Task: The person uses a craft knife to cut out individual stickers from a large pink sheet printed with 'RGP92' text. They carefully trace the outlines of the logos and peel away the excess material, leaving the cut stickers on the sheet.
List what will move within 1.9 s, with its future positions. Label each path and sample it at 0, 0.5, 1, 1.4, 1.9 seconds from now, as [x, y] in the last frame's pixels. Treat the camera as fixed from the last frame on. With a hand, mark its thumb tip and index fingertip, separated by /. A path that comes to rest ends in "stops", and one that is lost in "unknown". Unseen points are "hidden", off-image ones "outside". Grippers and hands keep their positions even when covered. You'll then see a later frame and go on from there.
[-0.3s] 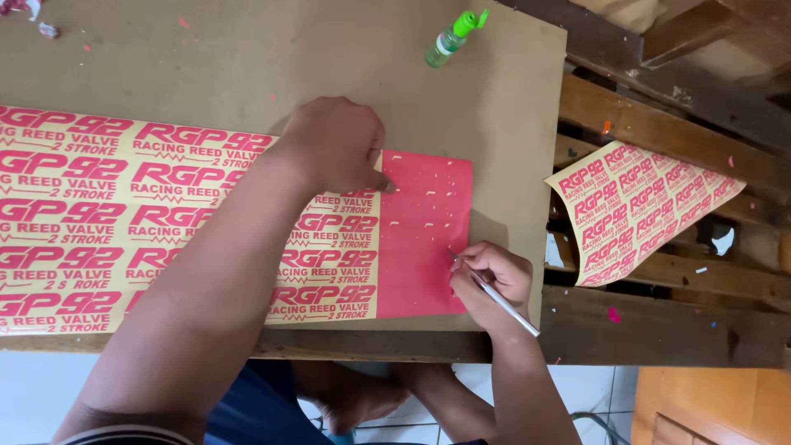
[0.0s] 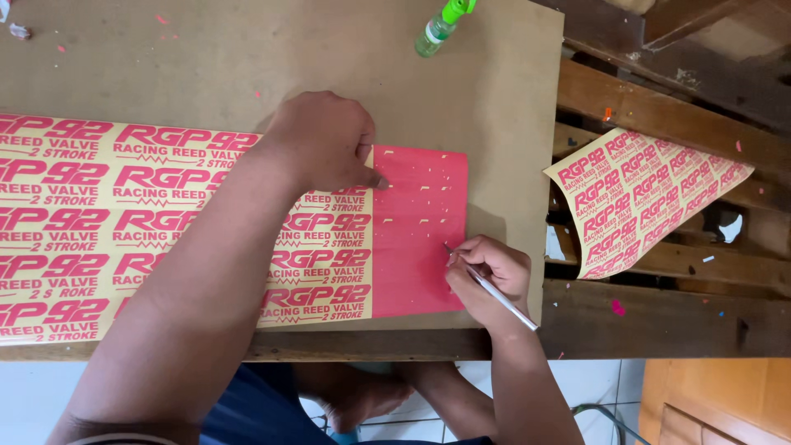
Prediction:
silver craft knife: [493, 290] [495, 287] [504, 285] [555, 230] outside
left hand: [376, 182]/[356, 167] [377, 179]/[358, 167] [376, 179]/[360, 164] [379, 180]/[361, 149] [381, 183]/[374, 155]
right hand: [458, 259]/[463, 271] [457, 257]/[462, 270] [463, 259]/[471, 271] [528, 210]/[516, 208] outside

